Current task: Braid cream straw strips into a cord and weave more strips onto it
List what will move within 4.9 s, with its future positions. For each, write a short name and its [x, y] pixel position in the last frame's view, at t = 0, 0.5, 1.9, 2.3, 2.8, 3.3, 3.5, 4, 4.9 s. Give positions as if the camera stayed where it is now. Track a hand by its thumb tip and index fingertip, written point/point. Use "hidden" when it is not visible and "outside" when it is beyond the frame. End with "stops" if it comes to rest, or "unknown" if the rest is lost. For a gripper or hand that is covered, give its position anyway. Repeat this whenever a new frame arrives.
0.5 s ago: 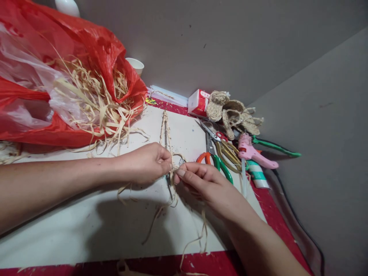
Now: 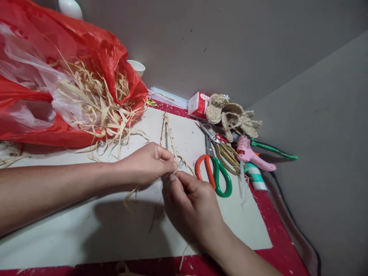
left hand: [178, 169]/[173, 178] [180, 170]/[173, 179] [182, 169]/[173, 179] [180, 171]/[174, 184] [171, 176]/[168, 188] unknown
right hand: [171, 177]/[174, 195] [168, 189]/[165, 193] [173, 175]/[174, 179] [176, 169]/[175, 186] [171, 170]/[175, 186] [169, 171]/[178, 187] [172, 171]/[176, 183] [171, 173]/[172, 183] [170, 176]/[169, 188]

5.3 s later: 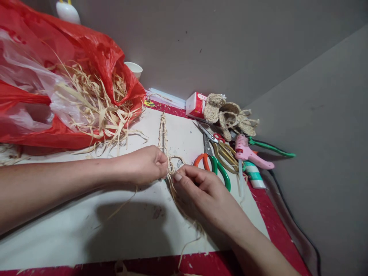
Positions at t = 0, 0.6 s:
left hand: [171, 174]/[160, 177] [180, 167]/[170, 174]
right hand: [174, 174]/[183, 190] [172, 185]/[173, 198]

